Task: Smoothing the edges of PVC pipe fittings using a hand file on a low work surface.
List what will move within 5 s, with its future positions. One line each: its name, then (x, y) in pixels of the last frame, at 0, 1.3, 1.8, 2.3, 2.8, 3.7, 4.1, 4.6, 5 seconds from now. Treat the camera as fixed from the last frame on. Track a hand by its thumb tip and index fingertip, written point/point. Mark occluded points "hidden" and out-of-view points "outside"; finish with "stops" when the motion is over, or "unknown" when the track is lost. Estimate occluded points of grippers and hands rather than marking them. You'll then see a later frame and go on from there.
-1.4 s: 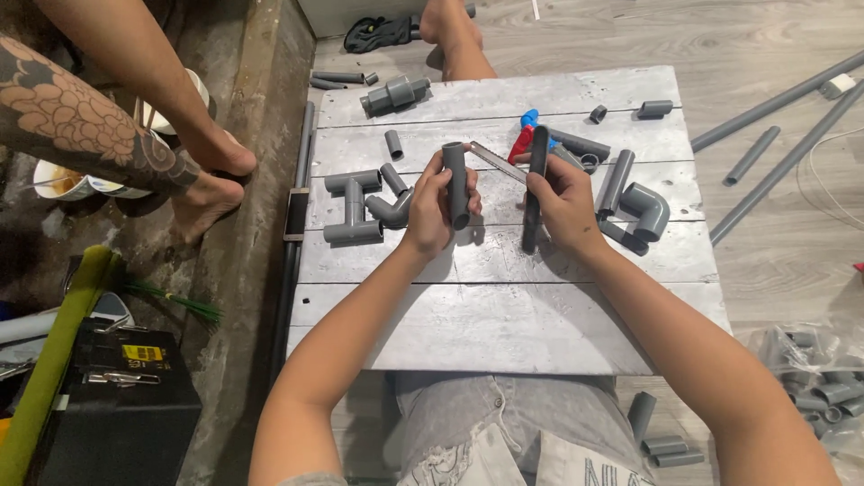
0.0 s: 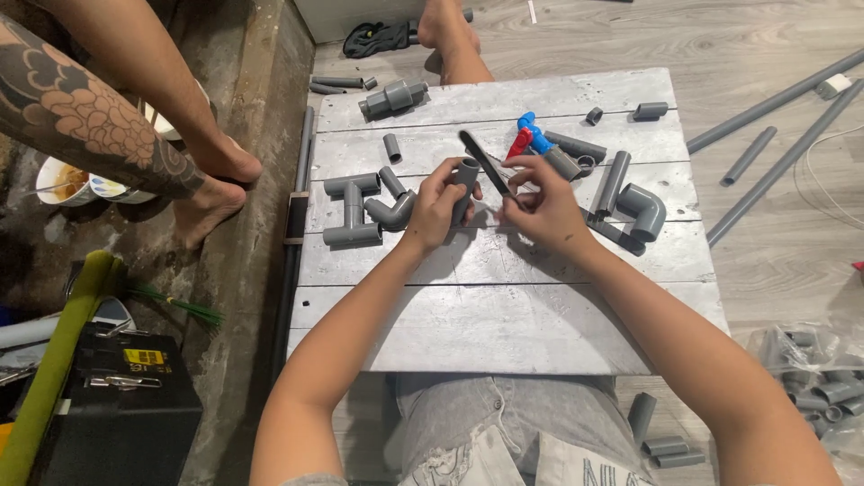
short gray PVC pipe with angled end: (463, 189) (474, 185) (479, 184) (479, 179) (481, 183) (484, 187) stops
flat black hand file: (491, 171) (502, 186) stops
left hand: (462, 186)/(477, 167) (491, 186)/(483, 166) (490, 191)/(480, 169) (488, 187)/(479, 165) (493, 189)/(486, 167) (494, 195)/(490, 175) (495, 197)/(488, 174) (493, 190)/(486, 169) (493, 200)/(487, 178)
right hand: (508, 202)/(508, 159) (504, 196)/(495, 156) (505, 201)/(489, 160) (506, 199)/(490, 162) (507, 205)/(496, 163) (505, 193)/(491, 158) (507, 192)/(494, 159) (506, 216)/(489, 162) (500, 211)/(483, 159)

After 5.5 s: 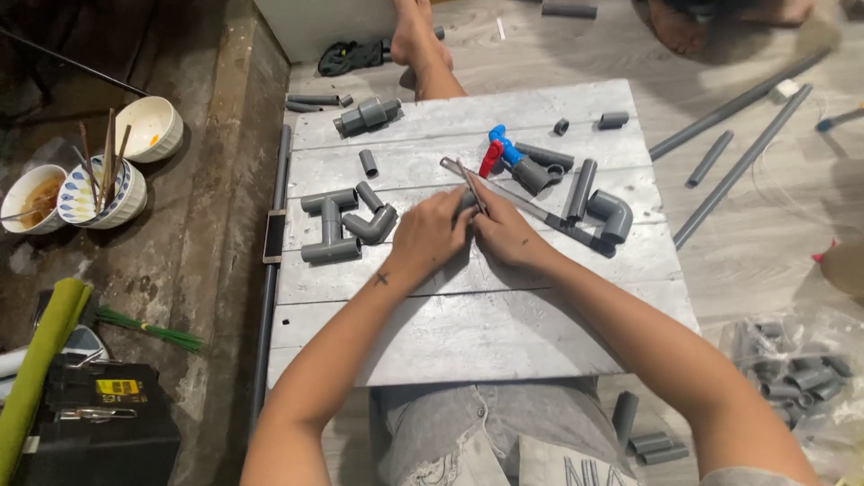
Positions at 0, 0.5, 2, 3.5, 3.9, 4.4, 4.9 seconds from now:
short gray PVC pipe with angled end: (463, 203) (452, 193) (464, 202) (456, 196) (428, 197) (436, 195) (437, 198)
left hand: (472, 212)/(463, 190) (461, 197)/(453, 177) (473, 209)/(469, 190) (469, 201)/(463, 188) (430, 170)/(446, 163) (424, 172)/(441, 156) (425, 178)/(446, 159)
right hand: (474, 220)/(454, 168) (475, 228)/(457, 173) (486, 214)/(461, 171) (477, 217)/(460, 166) (481, 219)/(469, 170) stops

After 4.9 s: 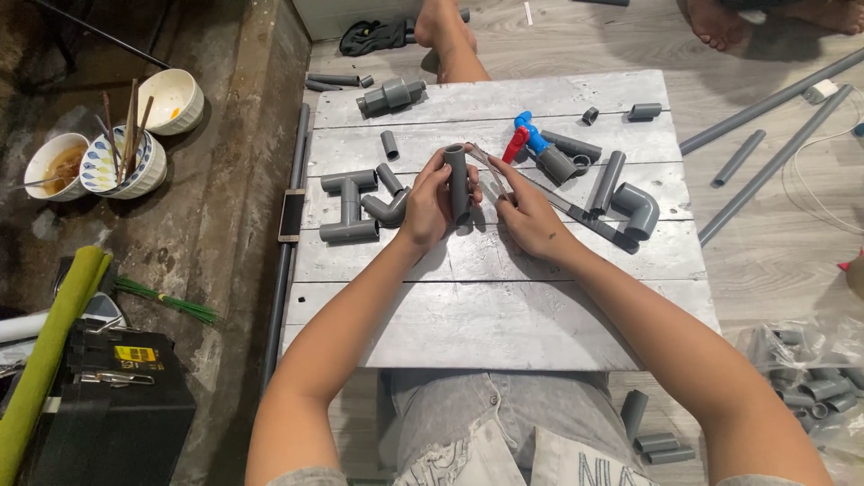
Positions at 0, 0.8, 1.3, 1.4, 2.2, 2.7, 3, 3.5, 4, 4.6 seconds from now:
left hand: (447, 164)/(469, 145) (455, 170)/(480, 155) (467, 169)/(476, 166) (480, 178)/(483, 189) (479, 169)/(474, 179) (488, 185)/(476, 195) (481, 173)/(468, 185) (490, 188)/(480, 192) (481, 173)/(474, 175) (481, 179)/(473, 185)

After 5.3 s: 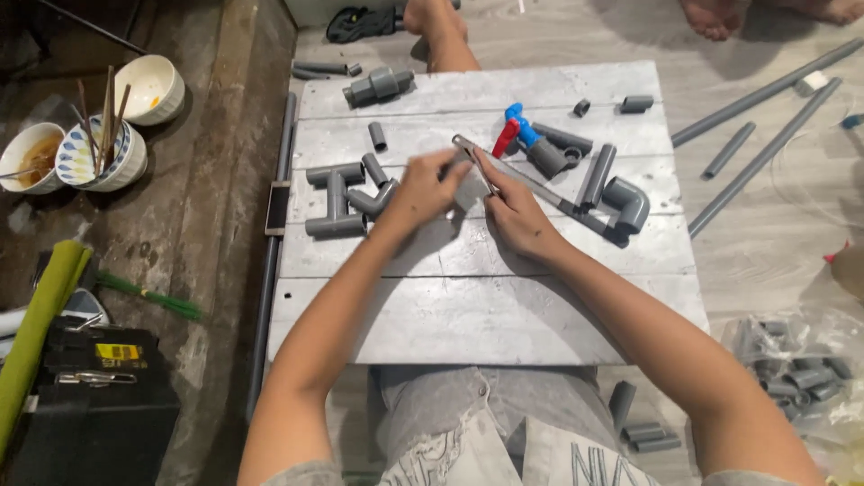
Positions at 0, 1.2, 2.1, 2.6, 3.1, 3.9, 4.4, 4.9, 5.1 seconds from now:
short gray PVC pipe with angled end: (450, 166) (451, 167) (444, 170) (443, 179) (445, 180) (456, 184) (453, 188) (449, 185) (454, 181)
flat black hand file: (487, 181) (486, 181) (490, 168) (485, 179) (497, 162) (480, 229) (508, 175) (489, 199) (481, 205)
left hand: (471, 166)/(461, 171) (469, 161)/(463, 168) (448, 160)/(459, 139) (434, 154)/(446, 134) (437, 159)/(454, 139) (453, 191)/(475, 167) (452, 196)/(475, 172) (458, 191)/(473, 164) (455, 189)/(471, 161)
right hand: (496, 204)/(474, 154) (494, 204)/(473, 151) (499, 198)/(492, 136) (498, 201)/(478, 142) (497, 186)/(481, 144) (470, 231)/(450, 191) (511, 193)/(509, 136) (484, 210)/(470, 169) (486, 210)/(465, 172)

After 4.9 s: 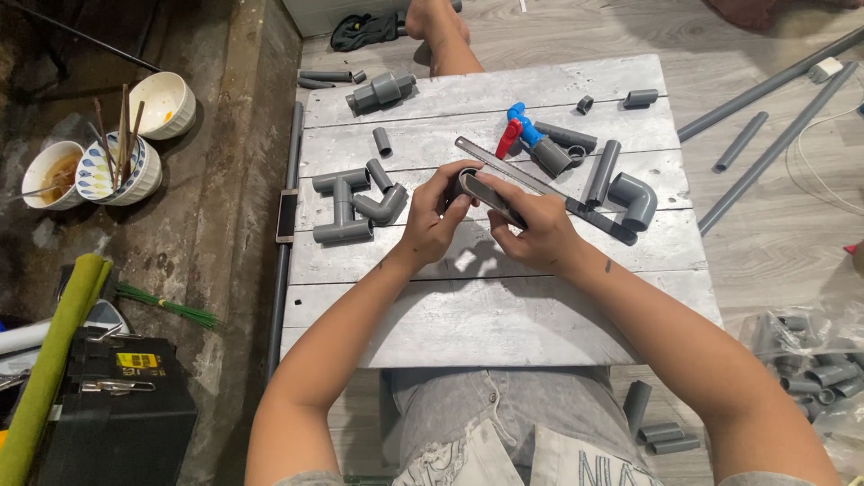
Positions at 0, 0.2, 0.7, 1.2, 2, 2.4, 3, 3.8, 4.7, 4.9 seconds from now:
short gray PVC pipe with angled end: (456, 189) (461, 185) (463, 201) (453, 208) (455, 210) (456, 212) (474, 202) (503, 172) (515, 169) (516, 178)
flat black hand file: (497, 203) (489, 209) (510, 183) (497, 191) (507, 199) (502, 234) (501, 236) (501, 236) (487, 251) (488, 241)
left hand: (466, 195)/(480, 167) (463, 193)/(478, 164) (460, 183)/(471, 159) (451, 175)/(467, 164) (459, 175)/(474, 169) (458, 177)/(474, 173) (473, 187)/(491, 165) (489, 216)/(484, 200) (485, 228)/(485, 201) (483, 226)/(486, 201)
right hand: (493, 213)/(477, 173) (494, 213)/(472, 176) (506, 195)/(489, 173) (492, 200)/(480, 186) (502, 180)/(490, 200) (483, 205)/(487, 216) (476, 209)/(467, 197) (495, 175)/(508, 154) (506, 175)/(507, 124) (499, 190)/(499, 138)

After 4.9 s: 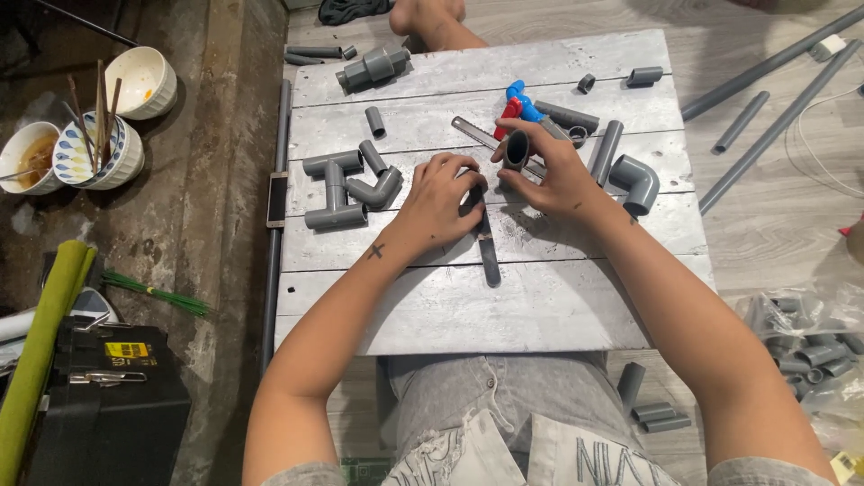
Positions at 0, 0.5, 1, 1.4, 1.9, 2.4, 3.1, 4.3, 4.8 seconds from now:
short gray PVC pipe with angled end: (514, 159) (512, 161) (514, 159) (500, 158) (488, 163) stops
left hand: (480, 209)/(482, 183) (477, 200)/(481, 180) (471, 192)/(445, 216) (432, 416)/(410, 419) (374, 465)/(365, 463) (367, 460)/(360, 451) (367, 469)/(371, 466) (396, 441)/(385, 437) (427, 336)/(415, 353)
right hand: (496, 172)/(497, 117) (538, 160)/(531, 85) (506, 179)/(502, 134) (488, 179)/(490, 158) (477, 184)/(487, 173) stops

